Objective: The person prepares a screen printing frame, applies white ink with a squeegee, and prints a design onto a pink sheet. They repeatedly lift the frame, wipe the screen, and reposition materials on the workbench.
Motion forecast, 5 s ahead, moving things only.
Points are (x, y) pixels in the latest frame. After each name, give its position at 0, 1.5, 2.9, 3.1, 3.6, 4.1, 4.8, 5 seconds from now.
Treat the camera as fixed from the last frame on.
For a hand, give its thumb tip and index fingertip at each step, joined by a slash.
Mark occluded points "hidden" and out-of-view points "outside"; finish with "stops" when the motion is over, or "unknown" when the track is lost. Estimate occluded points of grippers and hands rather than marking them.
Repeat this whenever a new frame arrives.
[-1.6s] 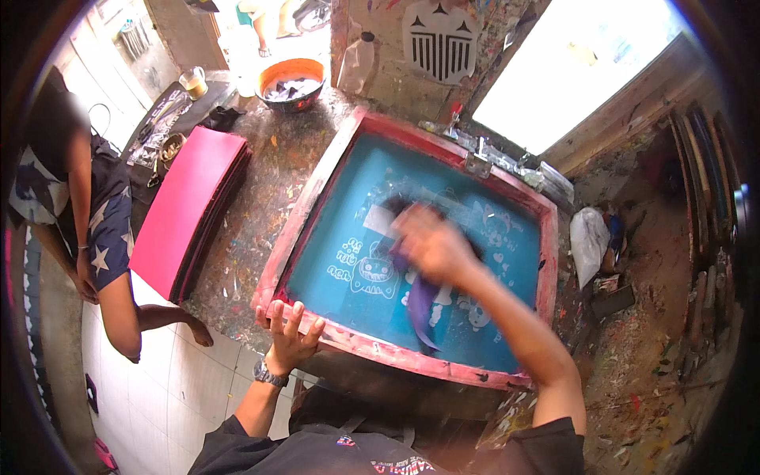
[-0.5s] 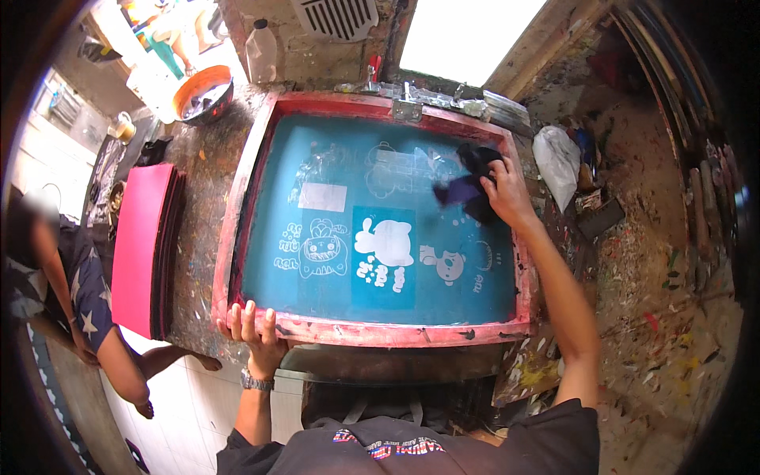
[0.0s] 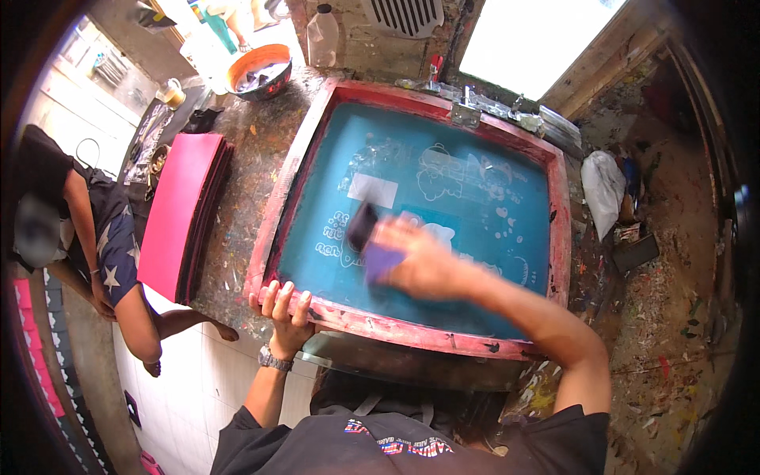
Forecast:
red wooden screen printing frame with blue mesh: (418, 216) (423, 216) (460, 160) (490, 146) (491, 93) (503, 75) (503, 153) (481, 204)
black and purple wiping cloth: (373, 243) hidden (401, 351) (514, 239) (395, 261) (329, 345) (610, 350) (610, 350)
left hand: (334, 322)/(307, 294) (320, 320)/(294, 299) (314, 255)/(225, 134) (303, 211)/(219, 94) (276, 52)/(235, 2) (267, 1)/outside (271, 188)/(209, 88) (303, 278)/(240, 194)
right hand: (389, 275)/(377, 257) (413, 287)/(418, 278) (417, 366)/(415, 355) (514, 252)/(525, 239) (378, 296)/(389, 269) (343, 356)/(342, 340) (474, 325)/(508, 303) (390, 328)/(415, 296)

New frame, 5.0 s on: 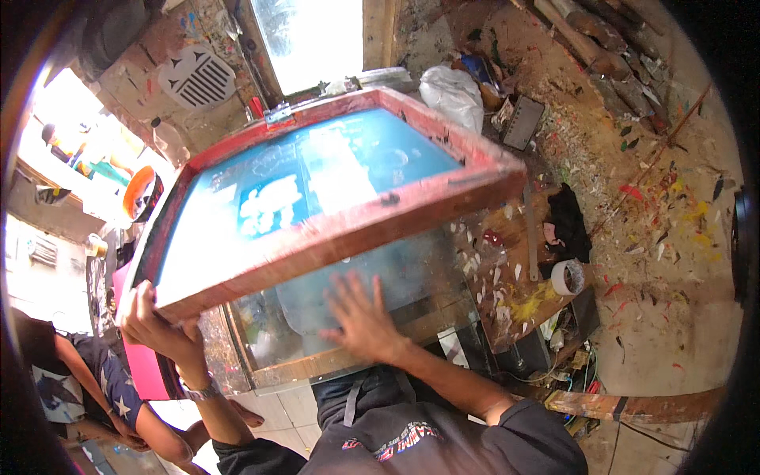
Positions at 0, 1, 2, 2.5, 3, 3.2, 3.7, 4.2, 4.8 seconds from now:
red wooden screen printing frame with blue mesh: (311, 190) (319, 222) (313, 227) stops
small wooden squeegee with bright red blade: hidden outside (311, 212) (298, 225) (293, 225) (365, 134) (428, 227) (436, 227) (315, 158)
dark wooden squeegee smeared with white ink: (385, 78) (385, 78) (385, 78) (385, 78) (385, 78) (385, 78) (379, 80) (370, 54) (259, 192)
left hand: (199, 315)/(146, 281) (282, 340)/(255, 325) (290, 341)/(250, 319) (290, 343)/(246, 322) (286, 346)/(242, 325) (260, 330)/(227, 310) (385, 83)/(361, 88) (358, 49)/(356, 43) (232, 168)/(238, 172)

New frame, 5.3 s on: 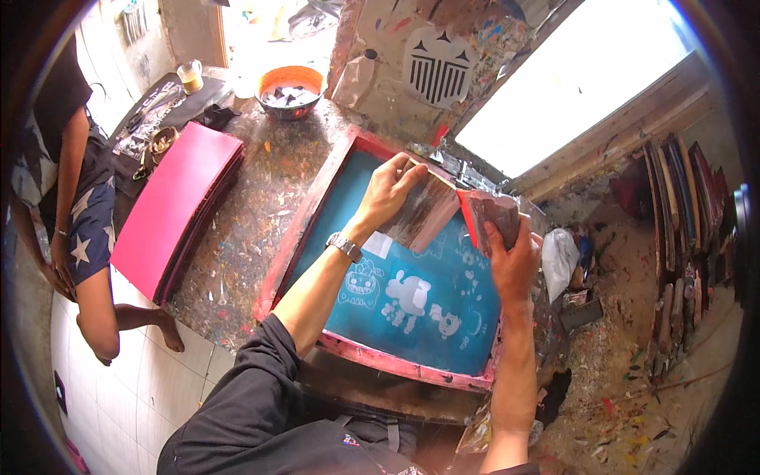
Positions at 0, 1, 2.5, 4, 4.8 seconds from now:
small wooden squeegee with bright red blade: (489, 221) (474, 256) (489, 248) (488, 262) (532, 215)
dark wooden squeegee smeared with white ink: (422, 207) (402, 181) (418, 192) (426, 207) (449, 211)
left hand: (424, 165)/(415, 174) (373, 137)/(381, 150) (383, 153)/(386, 167) (385, 173)/(391, 183) (429, 205)/(412, 188)
right hand: (489, 224)/(508, 216) (477, 253)/(491, 245) (497, 249)/(485, 232) (498, 262)/(505, 257) (540, 223)/(530, 210)

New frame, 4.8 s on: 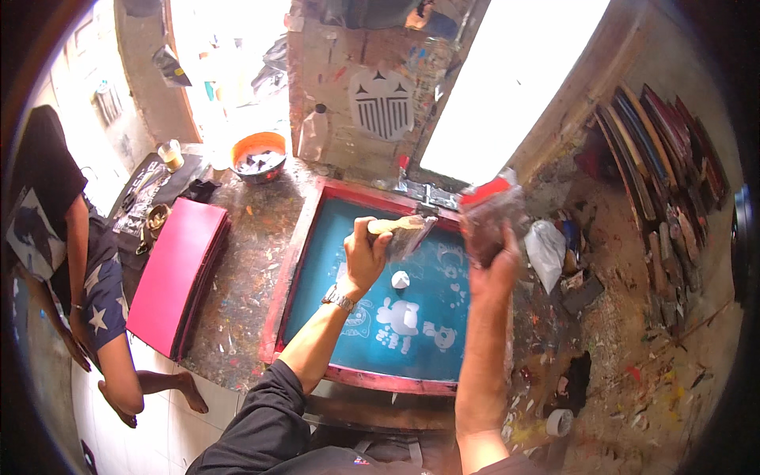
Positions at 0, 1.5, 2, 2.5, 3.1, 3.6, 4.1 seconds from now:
small wooden squeegee with bright red blade: (493, 216) (452, 200) (414, 224) (442, 297) (382, 376) (387, 371) (387, 371)
dark wooden squeegee smeared with white ink: (404, 234) (381, 255) (368, 270) (361, 230) (368, 238) (341, 224) (207, 148)
left hand: (392, 233)/(376, 222) (390, 233)/(407, 253) (384, 236)/(392, 242) (350, 207)/(366, 223) (358, 213)/(375, 216) (312, 209)/(315, 202) (183, 161)/(176, 162)
right hand: (502, 221)/(493, 212) (467, 181)/(478, 173) (418, 205)/(429, 189) (443, 281)/(448, 254) (373, 396)/(382, 367) (432, 304)/(433, 296) (280, 164)/(282, 157)

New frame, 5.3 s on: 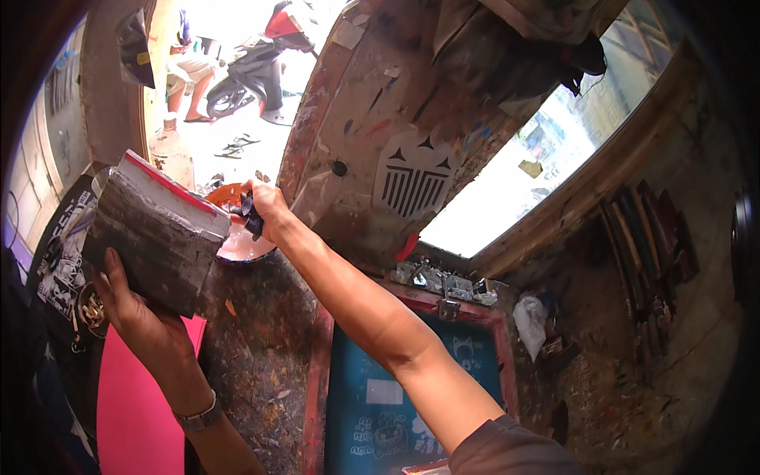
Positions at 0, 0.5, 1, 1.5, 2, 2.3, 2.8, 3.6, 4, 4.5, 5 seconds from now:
dark wooden squeegee smeared with white ink: (156, 234) (158, 234) (157, 234) (154, 236) (268, 255) (333, 296) (324, 296) (327, 292) (323, 296) (324, 290) (334, 309)
small dark wet rag: (248, 215) (241, 220) (234, 201) (224, 172) (340, 210) (367, 229) (329, 266) (339, 238) (339, 282) (312, 249) (233, 235)
left hand: (107, 255)/(108, 243) (108, 251)/(106, 241) (106, 253)/(109, 240) (99, 258)/(107, 241) (221, 230)/(224, 219) (303, 265)/(290, 270) (297, 269)/(280, 280) (302, 267)/(278, 273) (298, 271)/(281, 280) (291, 269)/(274, 276) (309, 276)/(283, 273)
right hand: (245, 180)/(239, 191) (226, 186)/(228, 198) (218, 185)/(231, 199) (212, 185)/(219, 168) (341, 164)/(335, 182) (352, 212)/(353, 202) (321, 271)/(323, 251) (333, 245)/(335, 236) (351, 289)/(333, 274) (302, 258)/(289, 236) (222, 250)/(222, 242)

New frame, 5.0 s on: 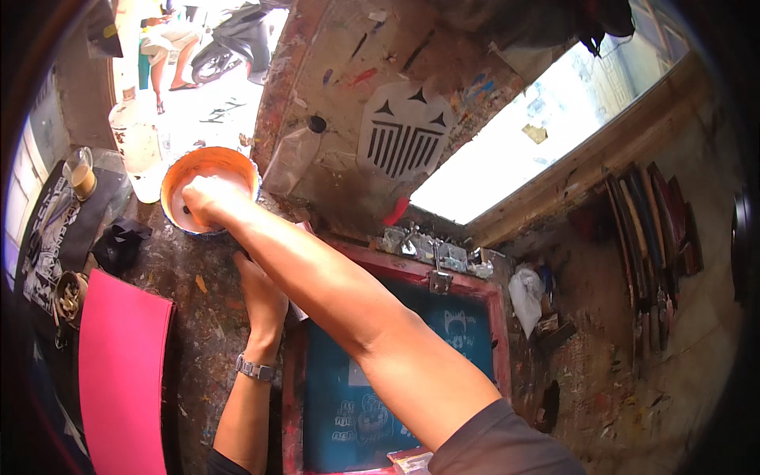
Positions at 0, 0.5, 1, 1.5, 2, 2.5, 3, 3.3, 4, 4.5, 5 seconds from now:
dark wooden squeegee smeared with white ink: (297, 279) (276, 287) (283, 285) (284, 284) (286, 266) (286, 262) (289, 260) (291, 259) (289, 261) (285, 262) (287, 239)
small dark wet rag: (190, 207) (183, 207) (191, 206) (187, 205) (200, 194) (211, 181) (218, 164) (217, 157) (195, 118) (281, 221) (357, 286)
left hand: (266, 245)/(241, 242) (252, 243)/(229, 244) (252, 244)/(228, 245) (260, 239)/(236, 240) (263, 240)/(239, 239) (260, 239)/(242, 243) (262, 238)/(241, 243) (264, 238)/(240, 243) (263, 238)/(243, 241) (259, 236)/(242, 246) (245, 221)/(225, 223)
right hand: (181, 223)/(181, 215) (177, 211)/(181, 196) (177, 191)/(180, 179) (191, 219)/(190, 207) (186, 211)/(194, 180) (193, 170)/(201, 175) (196, 159)/(199, 160) (202, 128)/(205, 151) (180, 141)/(192, 141) (278, 214)/(282, 208) (358, 271)/(348, 268)

